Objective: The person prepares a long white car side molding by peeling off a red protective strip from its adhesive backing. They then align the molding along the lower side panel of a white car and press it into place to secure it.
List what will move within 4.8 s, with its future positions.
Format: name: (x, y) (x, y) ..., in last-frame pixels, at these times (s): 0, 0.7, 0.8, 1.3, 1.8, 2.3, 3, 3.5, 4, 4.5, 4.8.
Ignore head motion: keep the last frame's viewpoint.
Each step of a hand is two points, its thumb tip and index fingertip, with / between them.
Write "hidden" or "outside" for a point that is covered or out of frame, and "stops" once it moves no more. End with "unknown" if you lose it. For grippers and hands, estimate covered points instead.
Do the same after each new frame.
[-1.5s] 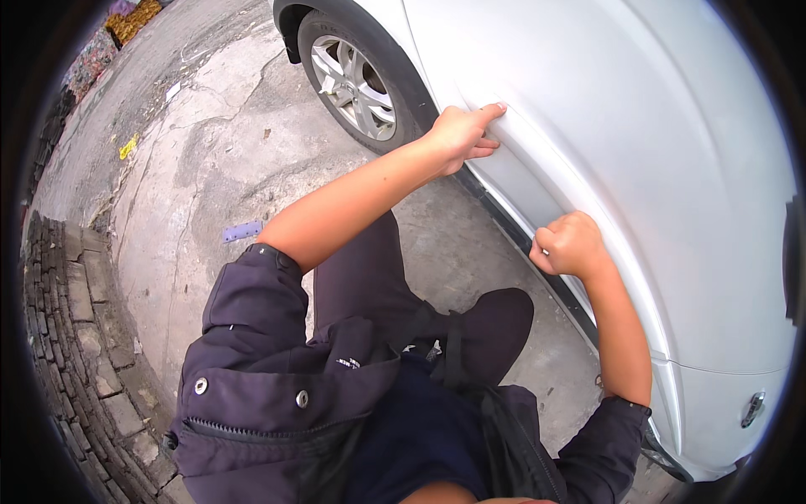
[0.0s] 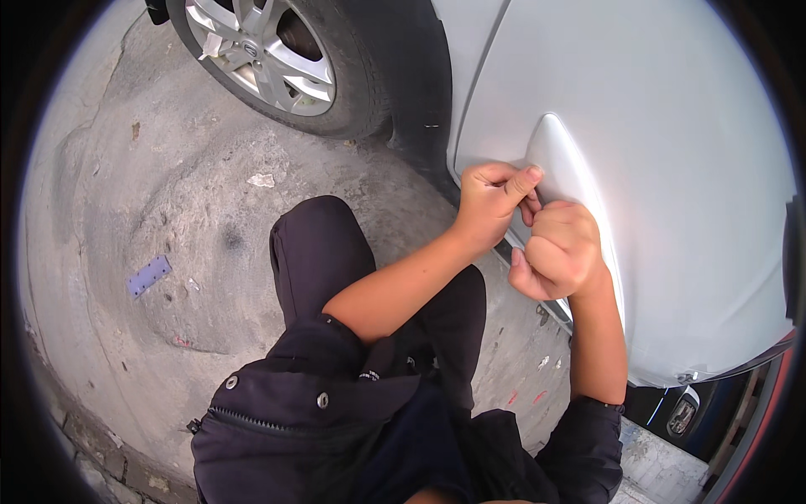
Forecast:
long white car side molding: (597, 227) (589, 228) (583, 227) (582, 251) (589, 258) (594, 263) (592, 264) (581, 248) (589, 252) (581, 255) (588, 249)
left hand: (537, 169)/(529, 200) (507, 173)/(506, 187) (502, 156)/(505, 171) (528, 191)/(493, 121) (537, 145)/(482, 75) (513, 134)/(476, 63) (540, 169)/(495, 90) (541, 195)/(524, 114) (559, 260)/(539, 244) (571, 247)/(548, 248) (529, 190)/(519, 178)
right hand: (523, 248)/(552, 259) (483, 190)/(512, 215) (481, 196)/(508, 221) (583, 341)/(593, 340) (600, 323)/(605, 323) (602, 326)/(609, 328) (601, 326)/(612, 331) (609, 312)/(613, 330) (583, 307)/(589, 306) (588, 282)/(579, 290) (585, 291)/(573, 294)

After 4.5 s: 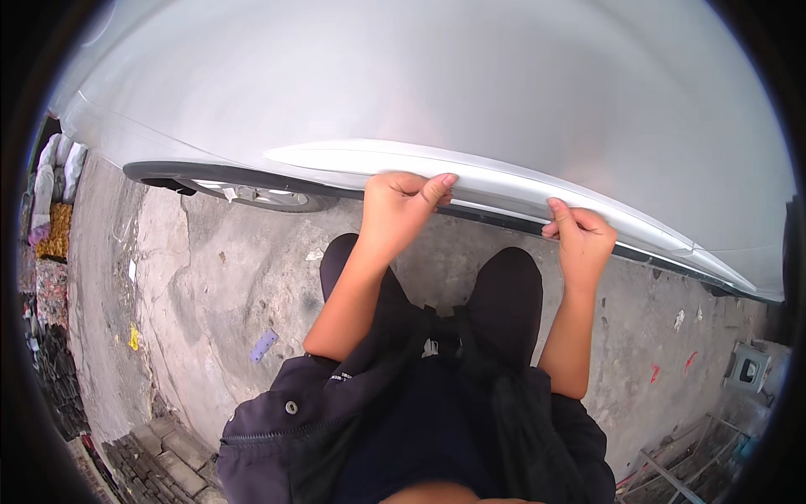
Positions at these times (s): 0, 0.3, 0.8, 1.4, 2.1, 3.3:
long white car side molding: (494, 179) (475, 170) (442, 170) (450, 171) (445, 169) (545, 184)
left hand: (457, 180)/(448, 196) (352, 174)/(353, 169) (287, 174)/(283, 148) (280, 173)/(279, 150) (281, 173)/(279, 150) (284, 150)/(341, 170)
right hand: (555, 201)/(556, 216) (555, 213)/(552, 225) (562, 227)/(556, 228) (569, 213)/(561, 208) (587, 209)/(572, 208) (538, 201)/(550, 228)

